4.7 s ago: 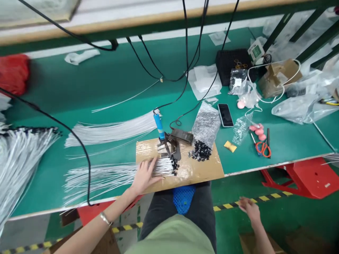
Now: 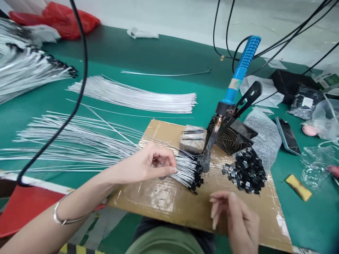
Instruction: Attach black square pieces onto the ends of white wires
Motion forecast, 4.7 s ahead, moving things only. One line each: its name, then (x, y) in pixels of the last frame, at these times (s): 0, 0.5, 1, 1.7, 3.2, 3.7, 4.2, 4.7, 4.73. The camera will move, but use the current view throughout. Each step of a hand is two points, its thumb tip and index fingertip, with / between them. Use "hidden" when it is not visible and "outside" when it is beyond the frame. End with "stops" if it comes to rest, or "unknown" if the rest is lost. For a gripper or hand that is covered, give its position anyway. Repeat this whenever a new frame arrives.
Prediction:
thin white wire pair: (127, 140) (133, 148) (140, 155) (137, 149) (141, 148) stops
silver solder wire: hidden (215, 212) (218, 213) (233, 193) (222, 192) (225, 189) (223, 191) (220, 193) (220, 193)
left hand: (178, 171)/(170, 178) (183, 180)/(176, 188) (192, 191)/(197, 195) (200, 174)/(192, 182) (200, 171)/(192, 179) (198, 173)/(191, 180) (200, 172)/(191, 178) stops
right hand: (230, 193)/(212, 199) (198, 188)/(195, 201) (201, 190)/(197, 201) (237, 183)/(219, 174) (202, 175)/(197, 177) (202, 175)/(197, 180) (203, 172)/(197, 175) stops

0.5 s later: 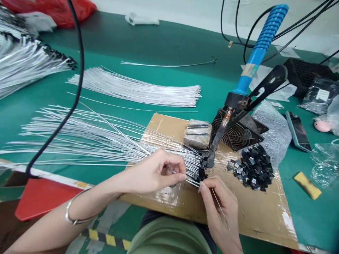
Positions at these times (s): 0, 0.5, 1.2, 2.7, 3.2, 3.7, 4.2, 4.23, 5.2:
thin white wire pair: (135, 143) (143, 150) (139, 144) (144, 144) (142, 143) stops
silver solder wire: (220, 209) (224, 210) (240, 190) (228, 189) (231, 186) (230, 189) stops
left hand: (188, 176)/(180, 184) (196, 188)/(202, 191) (205, 170)/(197, 178) (205, 167)/(197, 175) (203, 170)/(196, 176) (205, 168)/(196, 174) (203, 167)/(195, 174) (203, 167)/(195, 173) (199, 166)/(195, 173)
right hand: (203, 184)/(199, 197) (206, 186)/(201, 197) (243, 181)/(225, 171) (207, 171)/(201, 173) (207, 171)/(202, 176) (208, 168)/(201, 171) stops

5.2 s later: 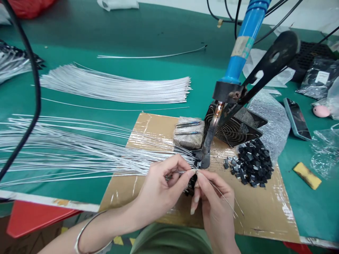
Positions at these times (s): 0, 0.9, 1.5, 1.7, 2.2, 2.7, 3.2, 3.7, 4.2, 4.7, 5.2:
silver solder wire: (225, 198) (228, 191) (227, 197) (225, 200) (227, 196) (228, 196) (225, 202) (252, 211) (252, 194) (240, 196) (233, 200)
small black square piece: hidden hidden hidden hidden hidden hidden hidden (231, 164) (230, 161) (209, 170) (199, 172)
right hand: (200, 174)/(195, 174) (203, 178)/(198, 184) (201, 176)/(196, 177) (202, 177)/(196, 180) (201, 176)/(196, 178) (202, 177)/(196, 179) (200, 176)/(194, 179) (227, 158)/(229, 164) (230, 164)/(231, 158) (210, 166)/(211, 167) (204, 172)/(200, 171)

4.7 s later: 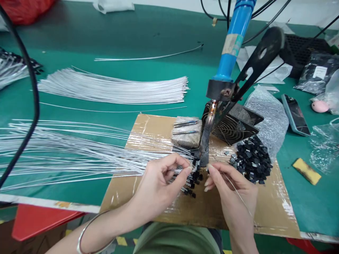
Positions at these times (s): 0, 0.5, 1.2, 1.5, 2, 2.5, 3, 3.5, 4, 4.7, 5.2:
silver solder wire: (238, 193) (230, 197) (231, 201) (223, 196) (222, 193) (225, 190) (228, 191) (228, 191) (228, 192) stops
small black square piece: (207, 168) (197, 171) (196, 168) (197, 164) (196, 161) (198, 157) stops
left hand: (189, 168)/(187, 174) (195, 170)/(192, 176) (194, 168)/(191, 174) (193, 164)/(192, 170) (194, 161)/(193, 166) (195, 155)/(194, 160) stops
right hand: (208, 165)/(208, 166) (201, 171)/(198, 170) (219, 169)/(208, 161) (215, 175)/(213, 167) (212, 173)/(210, 184) (210, 171)/(212, 181) (211, 170)/(213, 181) (212, 170)/(214, 182) (211, 170)/(214, 181) (210, 172)/(212, 181) (210, 171)/(211, 181)

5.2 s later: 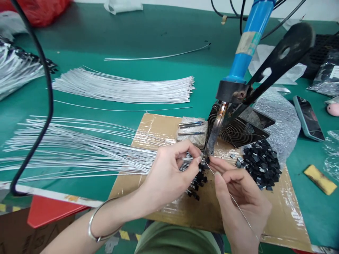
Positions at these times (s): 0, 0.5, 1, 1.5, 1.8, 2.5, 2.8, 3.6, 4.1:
silver solder wire: (233, 198) (232, 198) (231, 198) (229, 202) (228, 202) (225, 204) stops
right hand: (215, 174)/(217, 185) (215, 176)/(217, 185) (214, 175)/(217, 185) (212, 176)/(214, 185) (211, 176)/(213, 185) (208, 178)/(211, 184) stops

